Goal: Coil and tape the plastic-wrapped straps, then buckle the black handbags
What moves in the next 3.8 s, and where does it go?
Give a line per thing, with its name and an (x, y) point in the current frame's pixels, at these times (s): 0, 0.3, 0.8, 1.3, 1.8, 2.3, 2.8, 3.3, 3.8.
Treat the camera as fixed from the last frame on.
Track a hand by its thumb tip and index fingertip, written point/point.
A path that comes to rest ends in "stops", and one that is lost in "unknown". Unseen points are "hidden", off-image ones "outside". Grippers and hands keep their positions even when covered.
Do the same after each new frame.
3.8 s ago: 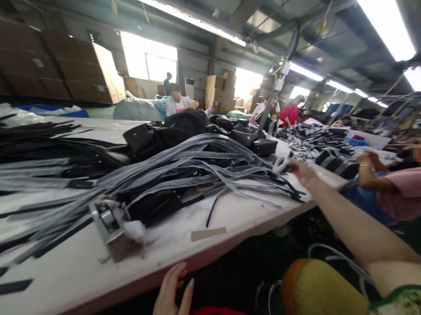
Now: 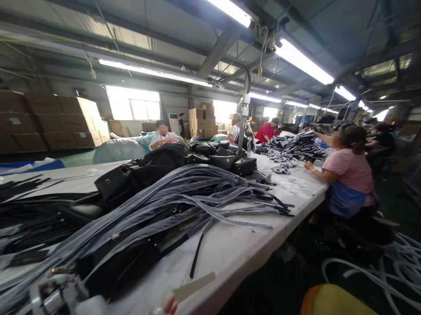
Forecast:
plastic-wrapped black strap: hidden (201, 296) (175, 313) outside outside outside outside outside outside

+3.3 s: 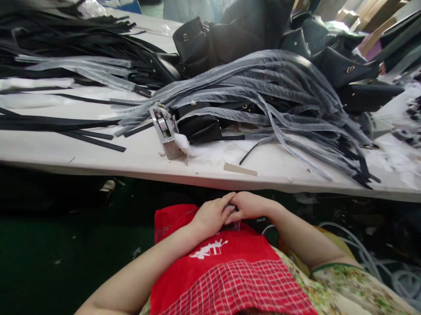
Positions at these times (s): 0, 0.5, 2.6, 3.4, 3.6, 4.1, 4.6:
plastic-wrapped black strap: (231, 216) (225, 217) (228, 217) (231, 217) (233, 219) (212, 209) (181, 208)
paper strip: (240, 170) (236, 166) (236, 211) (234, 209) (235, 213) (212, 203) (171, 207)
left hand: (230, 207)/(234, 194) (227, 203)/(229, 210) (234, 206)/(235, 209) (233, 208)/(229, 211) (235, 211)/(230, 207) (220, 207)/(222, 201) (185, 202)/(187, 196)
right hand: (229, 221)/(229, 215) (242, 170)/(240, 170) (230, 205)/(231, 203) (237, 206)/(236, 211) (234, 209)/(233, 212) (231, 215)/(215, 201) (165, 136)/(168, 141)

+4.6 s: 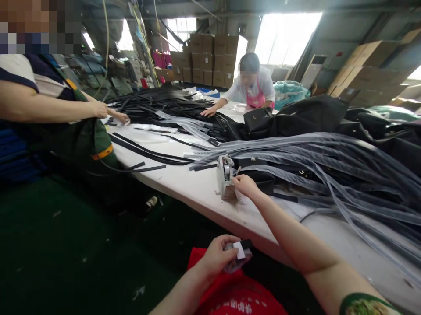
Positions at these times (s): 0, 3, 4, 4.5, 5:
plastic-wrapped black strap: (289, 178) (289, 178) (299, 180) (320, 188) (344, 300)
right hand: (232, 180)/(232, 185) (342, 228)/(335, 223) (294, 186)/(294, 176) (331, 196)/(324, 197) outside/(381, 310)

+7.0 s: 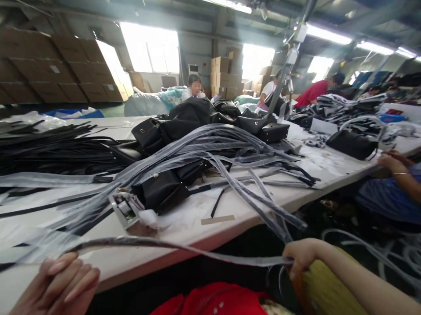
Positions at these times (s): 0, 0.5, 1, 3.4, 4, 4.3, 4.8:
plastic-wrapped black strap: (210, 255) (211, 256) (212, 259) (202, 243) (191, 232) (209, 245) (208, 258)
plastic-wrapped black strap: (247, 191) (241, 198) (248, 158) hidden hidden hidden hidden
right hand: (296, 278)/(296, 274) (245, 212)/(248, 203) (246, 168)/(242, 166) (227, 267)/(229, 274) (214, 269)/(211, 285) (219, 233)/(217, 230) (207, 258)/(207, 263)

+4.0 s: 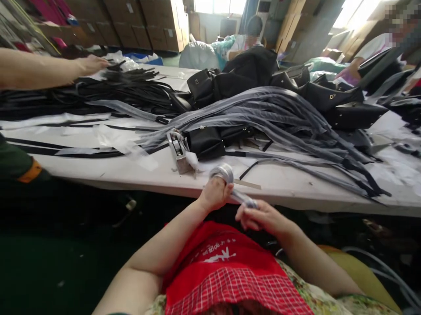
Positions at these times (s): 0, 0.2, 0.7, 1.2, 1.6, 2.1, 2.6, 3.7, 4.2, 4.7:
plastic-wrapped black strap: (227, 179) (237, 196) (234, 204) (231, 229) (230, 228) (229, 213) (232, 222) (235, 230) (233, 225) (230, 220)
paper strip: (248, 185) (248, 185) (248, 185) (240, 182) (239, 216) hidden hidden (235, 217) stops
left hand: (236, 181)/(231, 185) (238, 189)/(236, 209) (226, 188)/(233, 198) (232, 214)/(236, 219) (231, 210)/(233, 218) unknown
right hand: (241, 211)/(233, 221) (248, 191)/(246, 189) (234, 203)/(231, 208) (245, 185)/(244, 182) (247, 210)/(249, 213) (236, 221)/(237, 225) (234, 221)/(236, 218) (238, 213)/(238, 214) (237, 214)/(237, 215) (239, 221)/(230, 213)

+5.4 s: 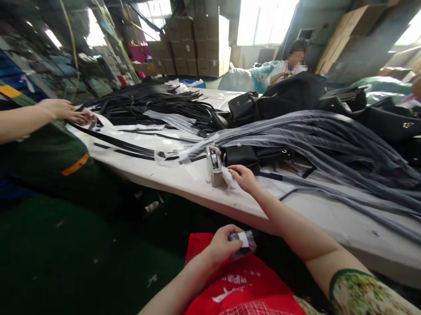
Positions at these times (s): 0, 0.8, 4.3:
plastic-wrapped black strap: (243, 244) (227, 222) hidden
paper strip: (243, 240) (227, 222) hidden
left hand: (244, 247)/(245, 239) (228, 229)/(228, 221) (276, 204)/(272, 205)
right hand: (231, 173)/(228, 172) (220, 192)/(224, 196) (357, 176)/(357, 176)

